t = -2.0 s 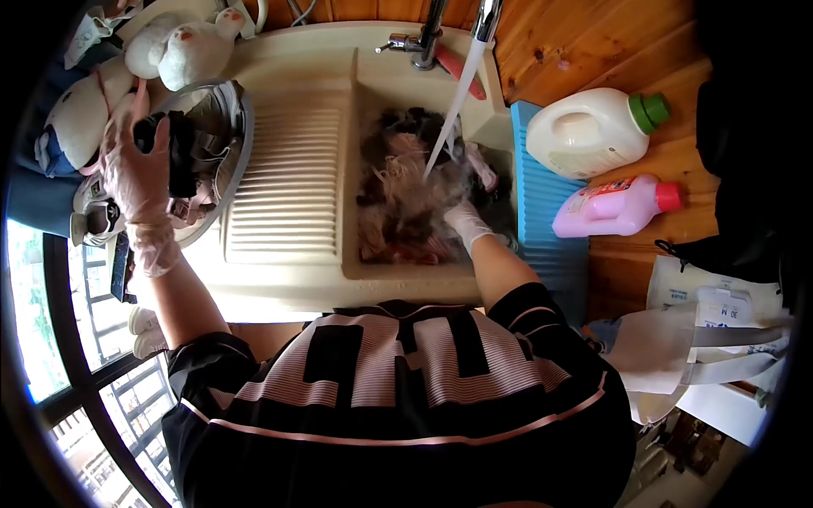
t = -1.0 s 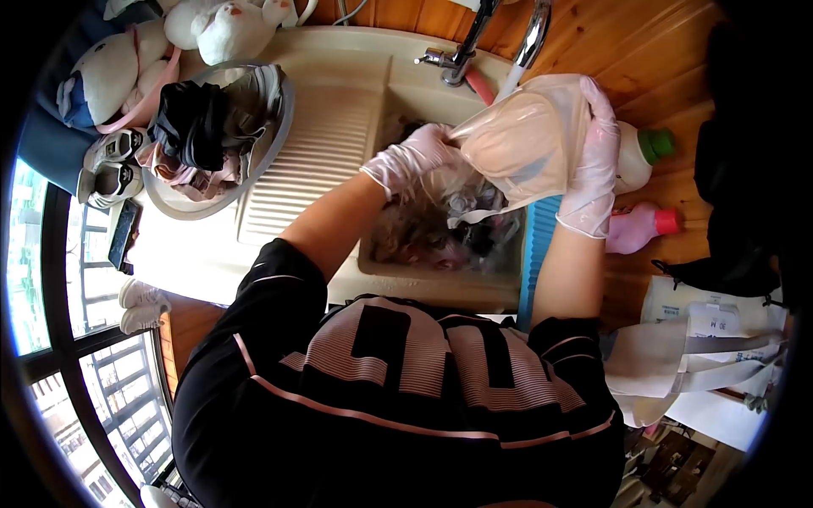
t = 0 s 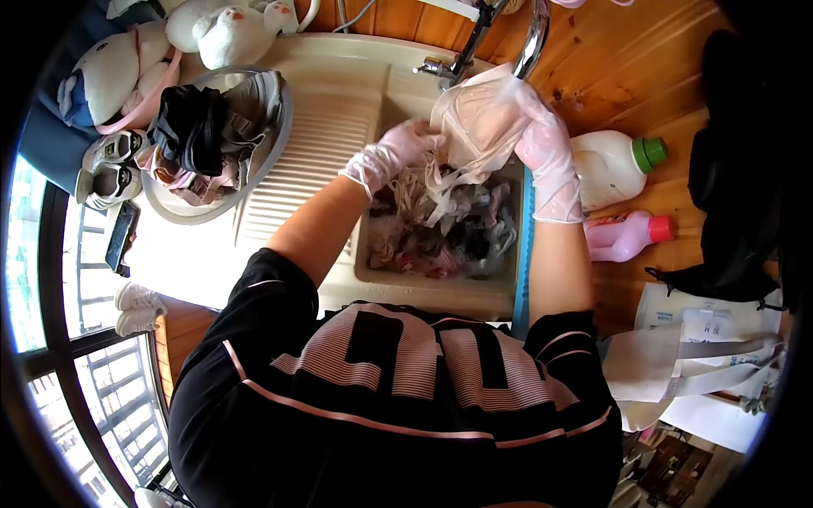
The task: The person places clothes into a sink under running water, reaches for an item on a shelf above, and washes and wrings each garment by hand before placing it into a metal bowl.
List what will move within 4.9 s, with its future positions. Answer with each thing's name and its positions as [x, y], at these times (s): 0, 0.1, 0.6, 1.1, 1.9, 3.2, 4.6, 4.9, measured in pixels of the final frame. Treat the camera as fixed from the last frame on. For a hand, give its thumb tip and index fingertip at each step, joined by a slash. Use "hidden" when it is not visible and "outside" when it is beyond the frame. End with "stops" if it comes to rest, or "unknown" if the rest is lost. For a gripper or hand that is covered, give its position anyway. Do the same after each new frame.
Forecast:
beige bra: [478, 124] [478, 122] [477, 107] [476, 137] [458, 125] [229, 132] [223, 137] [223, 137]
left hand: [447, 135]/[434, 128] [432, 132]/[436, 148] [473, 114]/[487, 128] [449, 120]/[479, 138] [481, 148]/[488, 124] [210, 119]/[189, 103] [413, 155]/[403, 147] [443, 183]/[443, 165]
right hand: [522, 92]/[507, 80] [528, 89]/[511, 76] [481, 112]/[493, 105] [502, 117]/[489, 114] [464, 143]/[466, 117] [452, 231]/[471, 211] [433, 244]/[437, 239] [481, 139]/[468, 138]

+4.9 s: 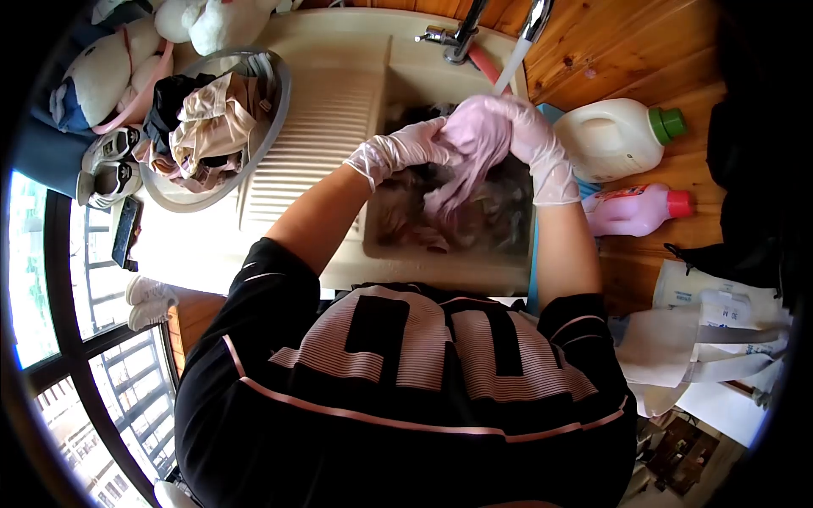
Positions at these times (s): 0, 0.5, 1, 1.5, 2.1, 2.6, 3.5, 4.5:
pink garment: [473, 146] [474, 90] [490, 80] [458, 120] [480, 112] [466, 100] [485, 112] [453, 105]
left hand: [452, 153]/[451, 135] [448, 38]/[448, 49] outside/[506, 2] outside [451, 95]/[449, 78] [442, 4]/[443, 4] [487, 83]/[491, 61] [402, 88]/[426, 106]
right hand: [490, 105]/[476, 105] [520, 90]/[526, 92] [510, 94]/[504, 86] [490, 123]/[483, 124] [513, 78]/[505, 70] [516, 94]/[523, 93] [526, 59]/[508, 49] [487, 99]/[471, 63]

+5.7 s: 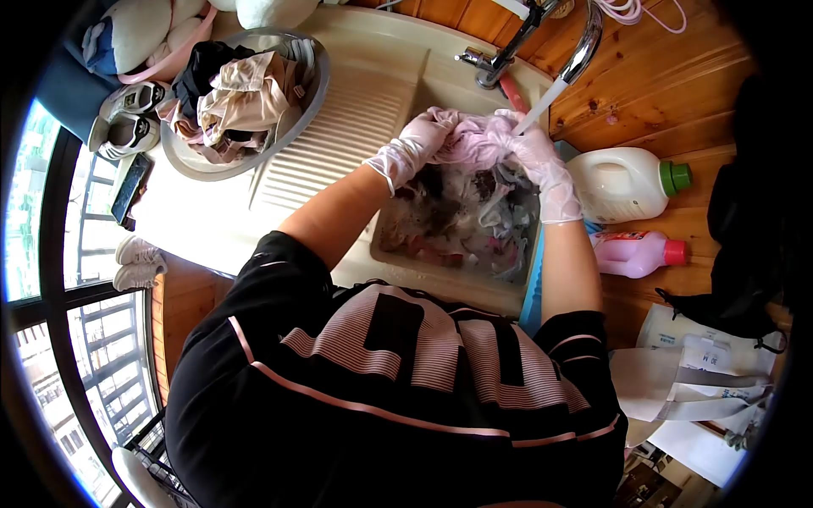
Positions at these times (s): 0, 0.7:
pink garment: [475, 138] [492, 142]
left hand: [456, 121]/[449, 118] [481, 145]/[486, 105]
right hand: [494, 124]/[493, 117] [512, 132]/[510, 110]

